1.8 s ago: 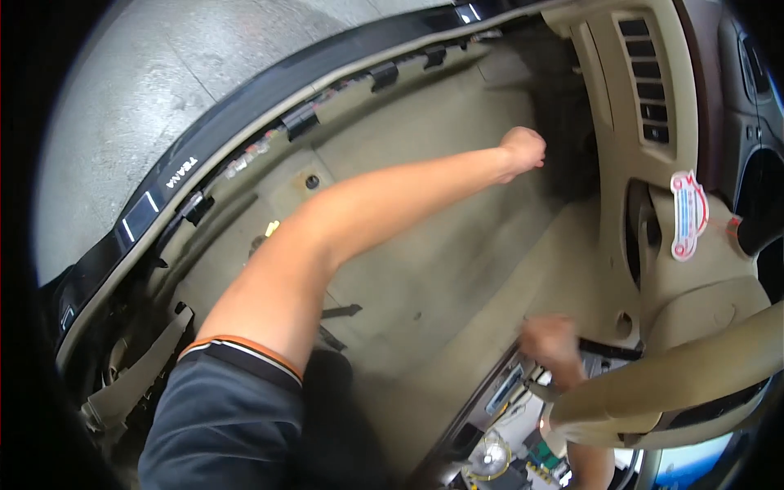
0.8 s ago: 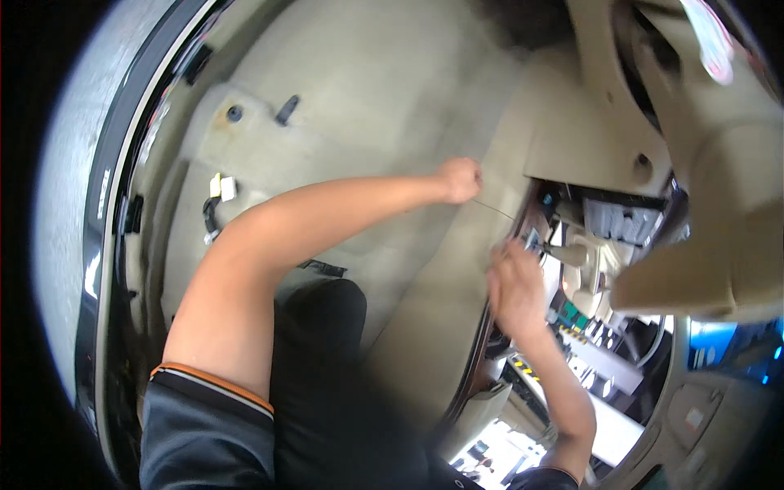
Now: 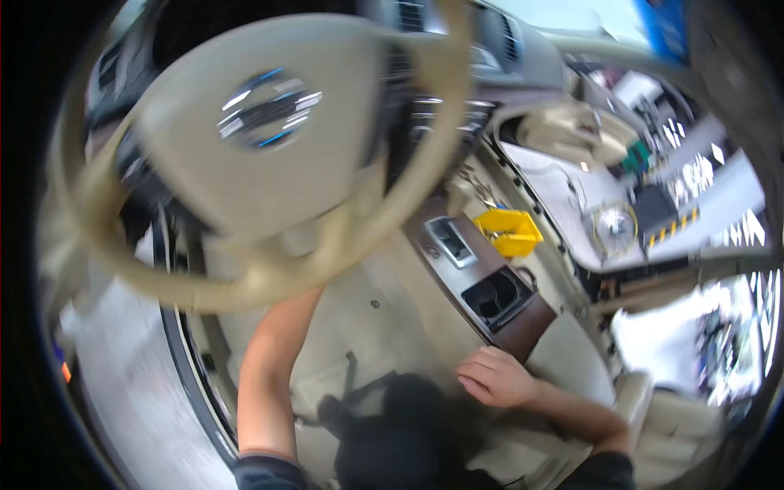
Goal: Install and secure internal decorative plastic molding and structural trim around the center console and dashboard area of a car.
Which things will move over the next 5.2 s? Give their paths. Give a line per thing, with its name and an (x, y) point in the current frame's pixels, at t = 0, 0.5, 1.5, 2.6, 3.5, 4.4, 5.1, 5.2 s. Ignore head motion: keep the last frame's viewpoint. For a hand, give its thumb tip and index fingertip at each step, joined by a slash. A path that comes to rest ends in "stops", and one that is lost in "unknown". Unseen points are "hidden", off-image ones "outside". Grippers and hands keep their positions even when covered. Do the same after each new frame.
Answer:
left hand: (371, 202)/(354, 188) (382, 192)/(372, 174) (433, 178)/(430, 167) (415, 187)/(405, 174) (544, 243)/(532, 239) (506, 297)/(508, 291) (457, 248)/(461, 241) (410, 234)/(414, 225)
right hand: (466, 382)/(465, 374) (480, 343)/(477, 340) (446, 348)/(442, 341) (437, 350)/(433, 347) (450, 355)/(451, 352) (463, 378)/(463, 371) (469, 360)/(468, 349) (467, 356)/(467, 347)

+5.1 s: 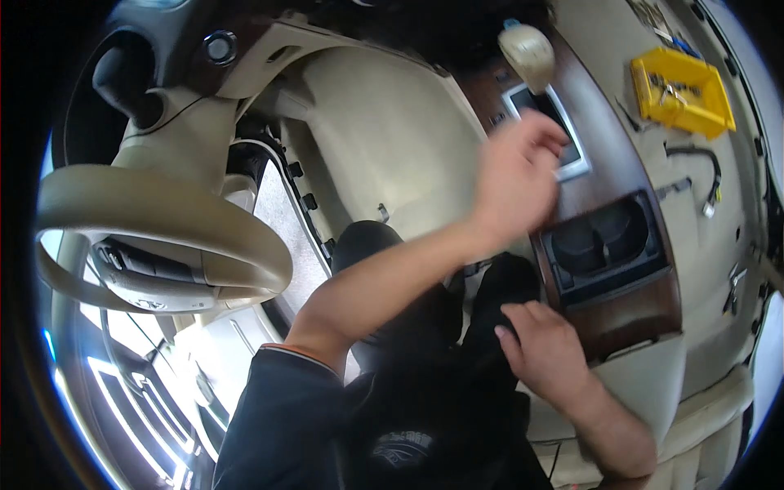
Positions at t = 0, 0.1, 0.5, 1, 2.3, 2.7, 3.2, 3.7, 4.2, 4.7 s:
left hand: (544, 153)/(555, 140) (484, 121)/(492, 102) (381, 18)/(408, 2) (449, 110)/(458, 101) (473, 138)/(474, 126) (495, 129)/(486, 114) (461, 77)/(431, 58) (442, 98)/(434, 94) (448, 81)/(439, 81) (472, 82)/(425, 85)
right hand: (504, 333)/(513, 318) (504, 329)/(513, 315) (500, 337)/(512, 332) (597, 45)/(593, 50) outside outside (599, 51)/(595, 37) (560, 30)/(538, 8) (552, 15)/(526, 1) (581, 37)/(560, 21)

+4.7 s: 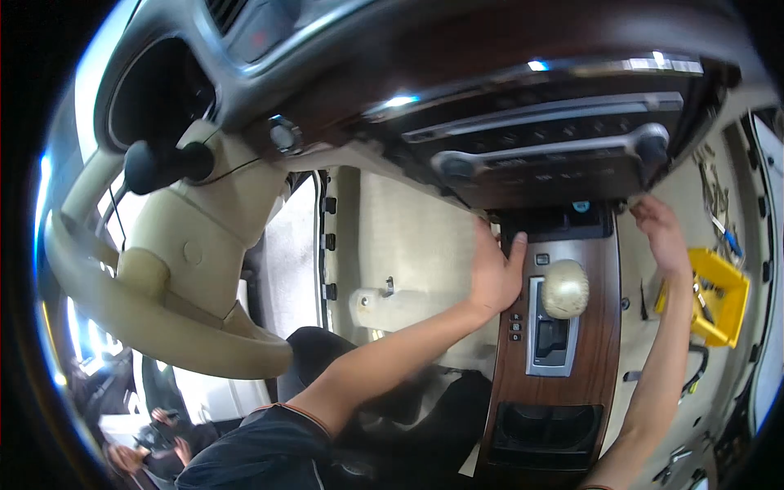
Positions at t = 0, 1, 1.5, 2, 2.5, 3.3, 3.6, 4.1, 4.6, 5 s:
dark gray plastic console side trim: hidden hidden (123, 336) (123, 336) (134, 342) (232, 463) outside outside outside outside
left hand: (521, 236)/(479, 213) (469, 236)/(463, 216) (413, 330)/(415, 317) (207, 336)/(205, 318) (147, 339)/(151, 317) (228, 417)/(228, 418) (309, 481)/(325, 483) (411, 481)/(434, 472) (418, 487)/outside outside
right hand: (641, 226)/(631, 197) (652, 332)/(667, 304) (627, 485)/(642, 477) (615, 479)/(637, 474) (637, 456)/(659, 442) (614, 465)/(638, 451) outside (429, 487)/(451, 469) (496, 449)/(473, 440) (487, 439)/(551, 442)

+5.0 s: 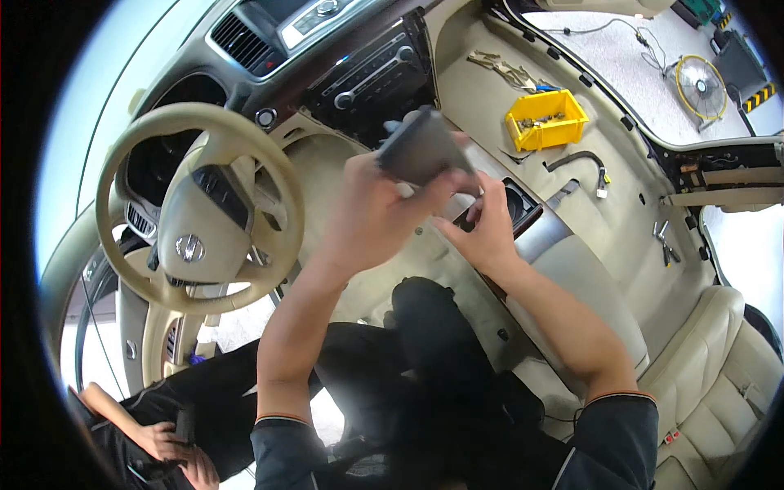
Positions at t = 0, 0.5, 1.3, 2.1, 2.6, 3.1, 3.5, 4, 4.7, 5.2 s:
dark gray plastic console side trim: (435, 159) (515, 170) (465, 75) (458, 73) (454, 78) (463, 72) (464, 68) (458, 64) (454, 63) (450, 64)
left hand: (455, 184)/(457, 154) (404, 185)/(395, 178) (413, 170)/(395, 176) (416, 173)/(397, 172) (419, 175)/(398, 176) (418, 179)/(399, 179) (419, 177)/(400, 179) (416, 175)/(400, 176) (404, 177)/(398, 173) (404, 176)/(399, 173)
right hand: (446, 215)/(477, 181) (499, 187)/(509, 185) (469, 111)/(479, 107) (461, 112)/(469, 108) (462, 116)/(468, 108) (463, 116)/(469, 111) (467, 114)/(472, 107) (468, 109)/(476, 103) (463, 110)/(471, 106) (458, 110)/(469, 112)

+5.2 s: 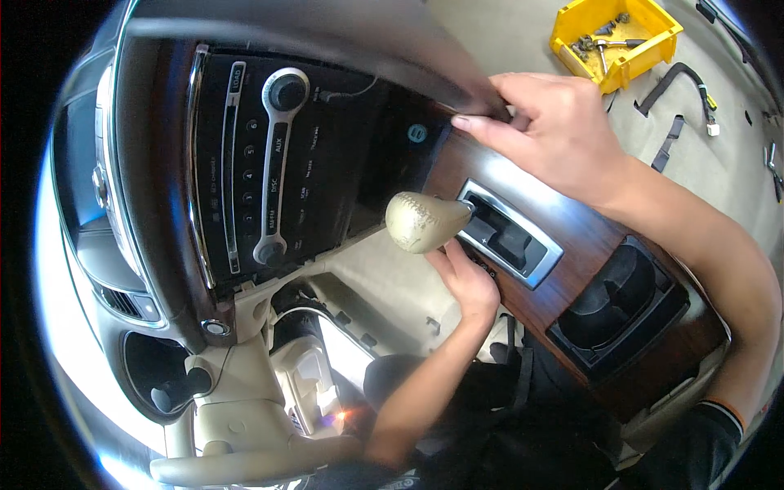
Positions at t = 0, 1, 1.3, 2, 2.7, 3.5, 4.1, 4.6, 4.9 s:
dark gray plastic console side trim: (386, 51) (659, 125) (670, 217) (697, 214) (624, 261) (601, 200) (597, 239) (585, 229) (584, 223)
dark gray plastic console side trim: hidden (369, 361) (369, 361) (404, 277) (403, 401) hidden hidden outside outside
left hand: (443, 239)/(434, 223) (449, 219)/(445, 220) (443, 267)/(433, 263) (405, 285)/(402, 281) (429, 365)/(409, 363) (518, 439)/(510, 435) (496, 431)/(461, 431) (414, 330)/(393, 324) (420, 308)/(404, 306)
right hand: (479, 130)/(502, 114) (711, 120)/(711, 150) (718, 234)/(720, 258) (731, 209)/(717, 243) (650, 260)/(647, 258) (590, 241)/(591, 230) (596, 249)/(624, 233) stops

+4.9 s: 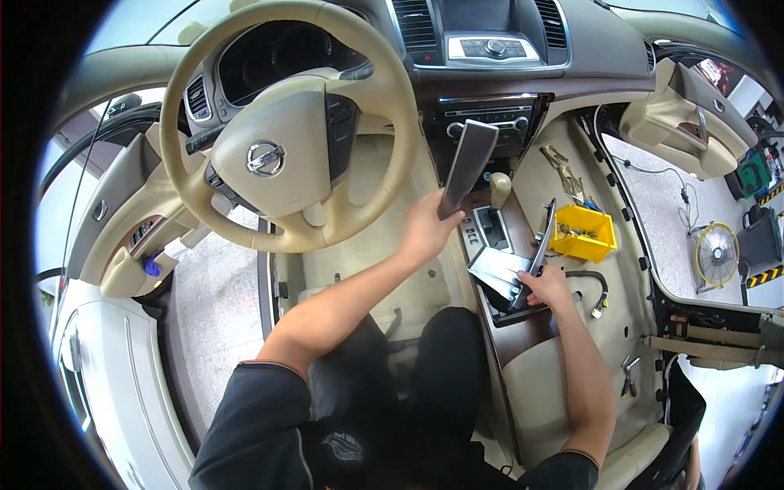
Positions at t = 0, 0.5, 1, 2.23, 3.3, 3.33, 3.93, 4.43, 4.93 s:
dark gray plastic console side trim: (519, 263) (514, 266) (511, 272) (512, 279) (520, 269) (518, 268) (509, 269) (513, 263) (514, 262)
dark gray plastic console side trim: (463, 175) (442, 148) (440, 173) (442, 177) (451, 167) (456, 168) (442, 224) (422, 285) (420, 296)
left hand: (459, 211)/(451, 205) (439, 186)/(434, 179) (432, 190)/(424, 191) (450, 190)/(438, 191) (464, 207)/(454, 191) (464, 210)/(454, 194) (415, 258)/(407, 249) (416, 256)/(423, 260) (411, 263)/(418, 279)

